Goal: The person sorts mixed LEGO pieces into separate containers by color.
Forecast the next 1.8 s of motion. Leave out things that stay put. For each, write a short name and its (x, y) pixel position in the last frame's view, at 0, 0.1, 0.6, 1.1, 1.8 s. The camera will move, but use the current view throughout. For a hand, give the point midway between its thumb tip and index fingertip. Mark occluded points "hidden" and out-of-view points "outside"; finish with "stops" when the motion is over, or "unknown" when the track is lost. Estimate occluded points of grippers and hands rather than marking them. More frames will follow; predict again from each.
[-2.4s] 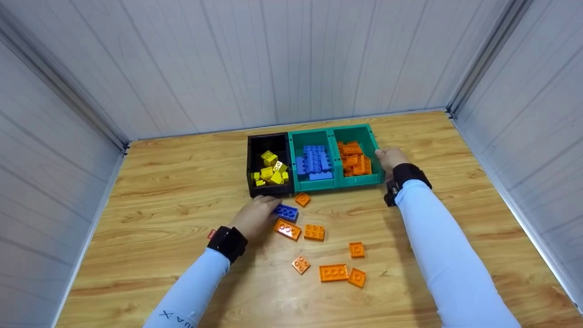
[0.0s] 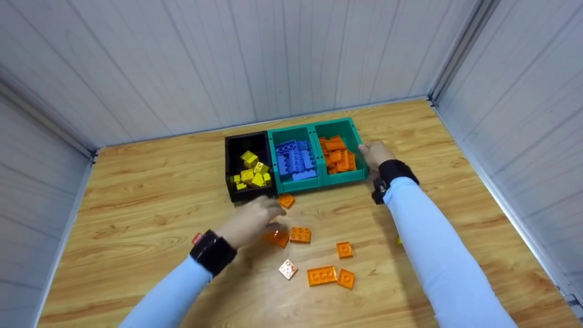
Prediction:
long orange LEGO plate: (277, 237) (277, 237) (278, 238) (290, 209) hidden

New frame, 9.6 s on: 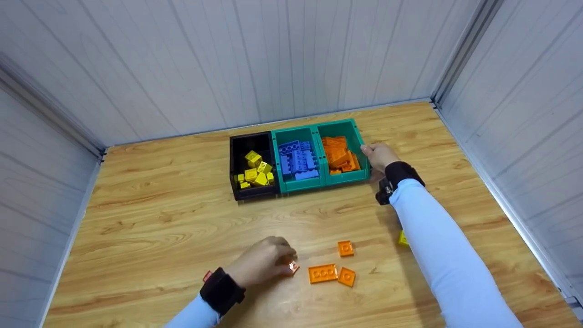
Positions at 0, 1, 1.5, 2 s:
small square orange LEGO plate: (292, 266) (292, 268) (316, 202) hidden
left hand: (292, 262) (293, 269) (317, 207) (337, 147)

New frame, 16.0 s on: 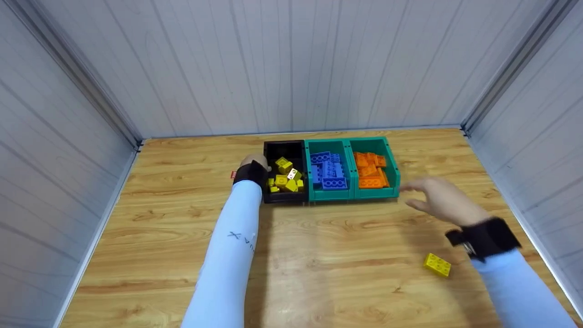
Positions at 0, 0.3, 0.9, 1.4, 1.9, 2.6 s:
yellow LEGO brick: (437, 265) (437, 265) (431, 260) (389, 228) (315, 188) hidden
right hand: (398, 198) (424, 240) (425, 260) (384, 227) (311, 188) unknown

